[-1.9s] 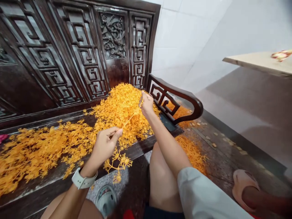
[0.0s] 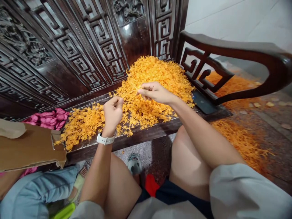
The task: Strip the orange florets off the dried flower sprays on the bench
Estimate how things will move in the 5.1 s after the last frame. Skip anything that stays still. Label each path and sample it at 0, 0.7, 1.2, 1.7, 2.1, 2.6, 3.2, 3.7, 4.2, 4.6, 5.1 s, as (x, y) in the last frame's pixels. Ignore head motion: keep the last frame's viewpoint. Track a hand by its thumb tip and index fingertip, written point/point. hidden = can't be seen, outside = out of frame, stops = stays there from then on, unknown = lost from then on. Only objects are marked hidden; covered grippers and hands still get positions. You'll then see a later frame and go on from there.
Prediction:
orange flower spray: (126, 106) (152, 113) (132, 100) (121, 95) (131, 98) (137, 112) (135, 116) (127, 105) (114, 94) (118, 95) (123, 99)
left hand: (123, 98)/(123, 105) (146, 113)/(145, 121) (130, 102)/(130, 108) (128, 96)/(127, 100) (139, 97)/(139, 101) (146, 105)/(141, 113) (143, 112)/(138, 109) (135, 101)/(134, 103) (120, 93)/(124, 94) (128, 102)/(126, 93) (132, 99)/(131, 102)
right hand: (138, 89)/(142, 95) (169, 63)/(170, 74) (157, 71)/(158, 73) (137, 87)/(141, 89) (131, 91)/(136, 93) (131, 90)/(136, 92) (155, 77)/(156, 84) (140, 86)/(140, 90) (163, 65)/(163, 68) (132, 98)/(134, 92) (125, 103)/(138, 106)

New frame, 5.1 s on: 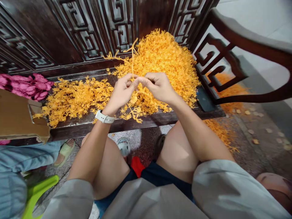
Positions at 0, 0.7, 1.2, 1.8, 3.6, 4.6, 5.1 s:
orange flower spray: (133, 76) (126, 84) (125, 83) (138, 82) (121, 74) (130, 70) (113, 68)
left hand: (145, 79)/(140, 83) (141, 87)/(132, 96) (137, 88)/(131, 87) (145, 95)/(139, 92) (135, 77)/(133, 76) (142, 84)/(140, 84) (128, 80)/(124, 73)
right hand: (138, 81)/(149, 89) (199, 34)/(188, 61) (183, 42)/(174, 52) (160, 52)/(164, 64) unknown

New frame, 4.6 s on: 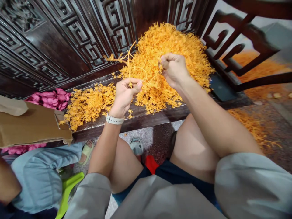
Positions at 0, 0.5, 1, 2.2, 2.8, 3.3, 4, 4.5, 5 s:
orange flower spray: (130, 72) (114, 74) (118, 75) (115, 68) (134, 79) (141, 84) (132, 80) (118, 72) (124, 69)
left hand: (143, 84)/(141, 84) (129, 82)/(125, 76) (138, 82)/(130, 73) (114, 76)/(109, 74) (141, 81)/(137, 78) (144, 76)/(142, 81) (143, 89)/(137, 84) (134, 79)/(130, 79) (142, 78)/(140, 82)
right hand: (157, 49)/(160, 63) (179, 37)/(183, 45) (136, 85)/(143, 87) (138, 80)/(140, 79) (145, 61)/(145, 76) (144, 62)/(149, 79) (139, 61)/(145, 80) (147, 53)/(154, 74) unknown

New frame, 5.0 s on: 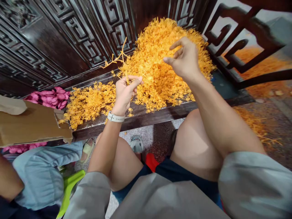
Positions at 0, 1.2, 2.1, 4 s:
orange flower spray: (123, 67) (147, 83) (135, 74) hidden
left hand: (142, 76)/(139, 79) (143, 82)/(140, 87) (149, 82)/(145, 88) (117, 82)/(120, 74)

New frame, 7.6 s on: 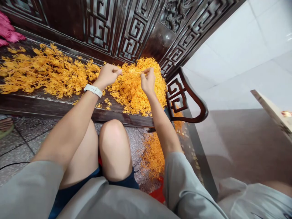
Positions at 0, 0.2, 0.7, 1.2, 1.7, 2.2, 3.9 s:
orange flower spray: (130, 72) (126, 72) (122, 69) (125, 70) (129, 70) (133, 76) (136, 79)
left hand: (122, 71)/(122, 76) (117, 72)/(118, 75) (114, 68)/(115, 71) unknown
right hand: (140, 71)/(142, 72) (138, 72)/(140, 77) (137, 74)/(136, 75) (136, 70)/(133, 64) (138, 73)/(136, 66) (142, 74)/(136, 70) (137, 72)/(133, 79)

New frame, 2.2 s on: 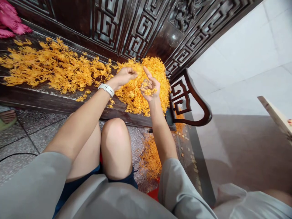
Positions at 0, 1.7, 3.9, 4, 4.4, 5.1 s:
orange flower spray: (138, 75) (141, 78) (140, 78) (140, 77) (141, 78) (143, 82)
left hand: (137, 76)/(136, 75) (140, 79)/(139, 80) (135, 76)/(131, 79) (136, 73)/(130, 77) (138, 75)/(136, 79) (141, 80)/(141, 83)
right hand: (148, 73)/(142, 69) (144, 72)/(139, 78) (151, 76)/(155, 85) (159, 72)/(158, 82) (163, 74)/(159, 77) (159, 74)/(146, 77)

